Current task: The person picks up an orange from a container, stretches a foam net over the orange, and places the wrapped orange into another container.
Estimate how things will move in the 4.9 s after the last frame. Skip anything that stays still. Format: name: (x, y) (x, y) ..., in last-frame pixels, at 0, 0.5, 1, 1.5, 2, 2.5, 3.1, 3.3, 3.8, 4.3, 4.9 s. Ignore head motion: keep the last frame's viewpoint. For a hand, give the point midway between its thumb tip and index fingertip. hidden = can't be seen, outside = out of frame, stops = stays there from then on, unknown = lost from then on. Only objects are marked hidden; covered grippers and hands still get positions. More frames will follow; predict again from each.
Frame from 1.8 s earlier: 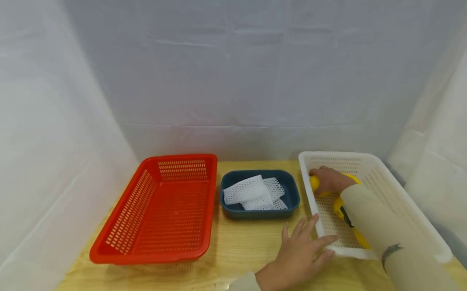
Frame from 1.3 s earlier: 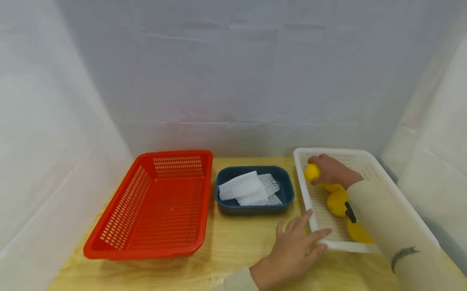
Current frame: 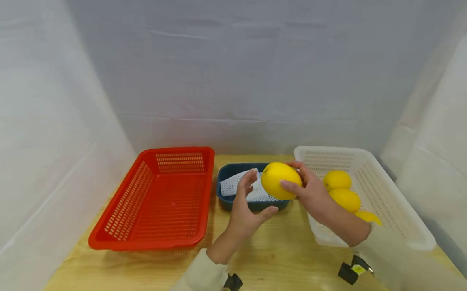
yellow orange: (281, 181) (255, 197) (251, 201) (255, 220) (253, 231) (253, 228) (252, 228) (253, 229) (253, 229) (253, 230) (255, 232)
left hand: (257, 184) (245, 190) (242, 194) (250, 212) (248, 224) stops
right hand: (274, 172) (256, 187) (254, 193) (248, 215) (245, 226) (246, 225) (249, 221) (252, 215) (246, 175) (240, 177) (241, 179)

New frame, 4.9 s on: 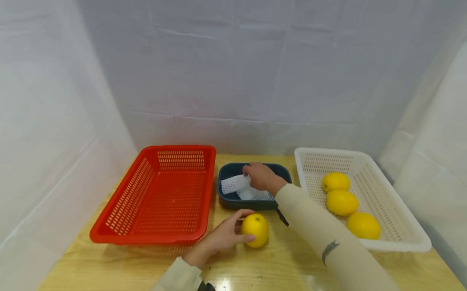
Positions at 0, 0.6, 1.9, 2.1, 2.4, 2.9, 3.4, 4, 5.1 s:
white foam net: (238, 184) (242, 174) (253, 191) (254, 191) (258, 208) (239, 222) (256, 201) (256, 211) (256, 228)
left hand: (249, 220) (249, 221) (228, 188) (228, 187) (230, 192) (233, 201) (228, 195) (239, 212) (238, 225)
right hand: (242, 179) (246, 168) (260, 191) (258, 189) (261, 170) (252, 194) (251, 197) (258, 208) (262, 221)

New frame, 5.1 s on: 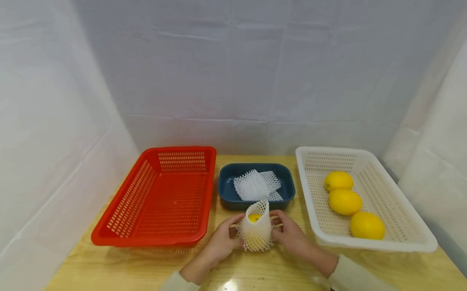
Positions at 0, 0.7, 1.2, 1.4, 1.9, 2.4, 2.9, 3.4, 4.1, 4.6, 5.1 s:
yellow orange: (256, 231) (256, 231) (255, 228) (255, 222) (255, 206) (253, 203) (252, 205) (254, 206) stops
white foam net: (256, 229) (256, 228) (255, 224) (255, 217) (255, 201) (254, 200) (254, 201) (255, 202) (255, 205) stops
left hand: (239, 226) (239, 219) (239, 216) (239, 209) (238, 195) (234, 192) (233, 192) (233, 194) stops
right hand: (263, 222) (261, 219) (259, 213) (258, 207) (258, 194) (257, 191) (258, 195) (259, 192) (259, 195) (259, 198) (263, 194)

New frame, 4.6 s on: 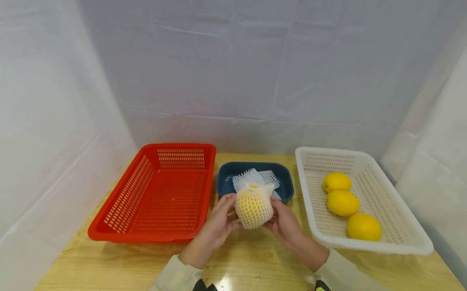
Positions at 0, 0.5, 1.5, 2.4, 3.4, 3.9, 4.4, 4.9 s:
yellow orange: (253, 207) (256, 206) (253, 207) (251, 211) (255, 217) (255, 217) (254, 212) (251, 213)
white foam net: (254, 205) (256, 204) (253, 207) (250, 211) (255, 217) (255, 218) (254, 213) (251, 213)
left hand: (233, 194) (233, 196) (239, 194) (236, 199) (241, 204) (242, 206) (238, 201) (240, 201)
right hand: (258, 197) (261, 193) (257, 197) (252, 203) (261, 207) (260, 208) (259, 204) (253, 205)

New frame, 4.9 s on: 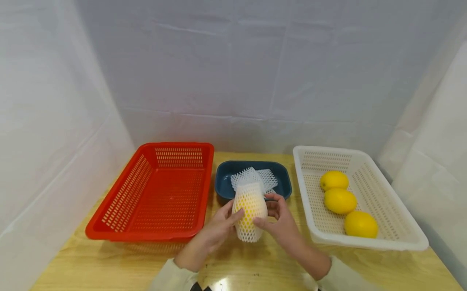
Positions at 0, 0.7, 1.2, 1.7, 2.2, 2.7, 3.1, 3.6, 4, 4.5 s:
yellow orange: (250, 211) (243, 209) (202, 185) (176, 157) (159, 158) (157, 167) (160, 172) (162, 173) stops
white foam net: (250, 212) (243, 211) (202, 186) (176, 158) (159, 158) (158, 168) (161, 174) stops
left hand: (238, 200) (232, 196) (195, 173) (170, 149) (154, 151) (153, 161) (157, 167) (158, 167) (158, 163) (164, 150)
right hand: (252, 204) (246, 198) (223, 195) (188, 200) unknown

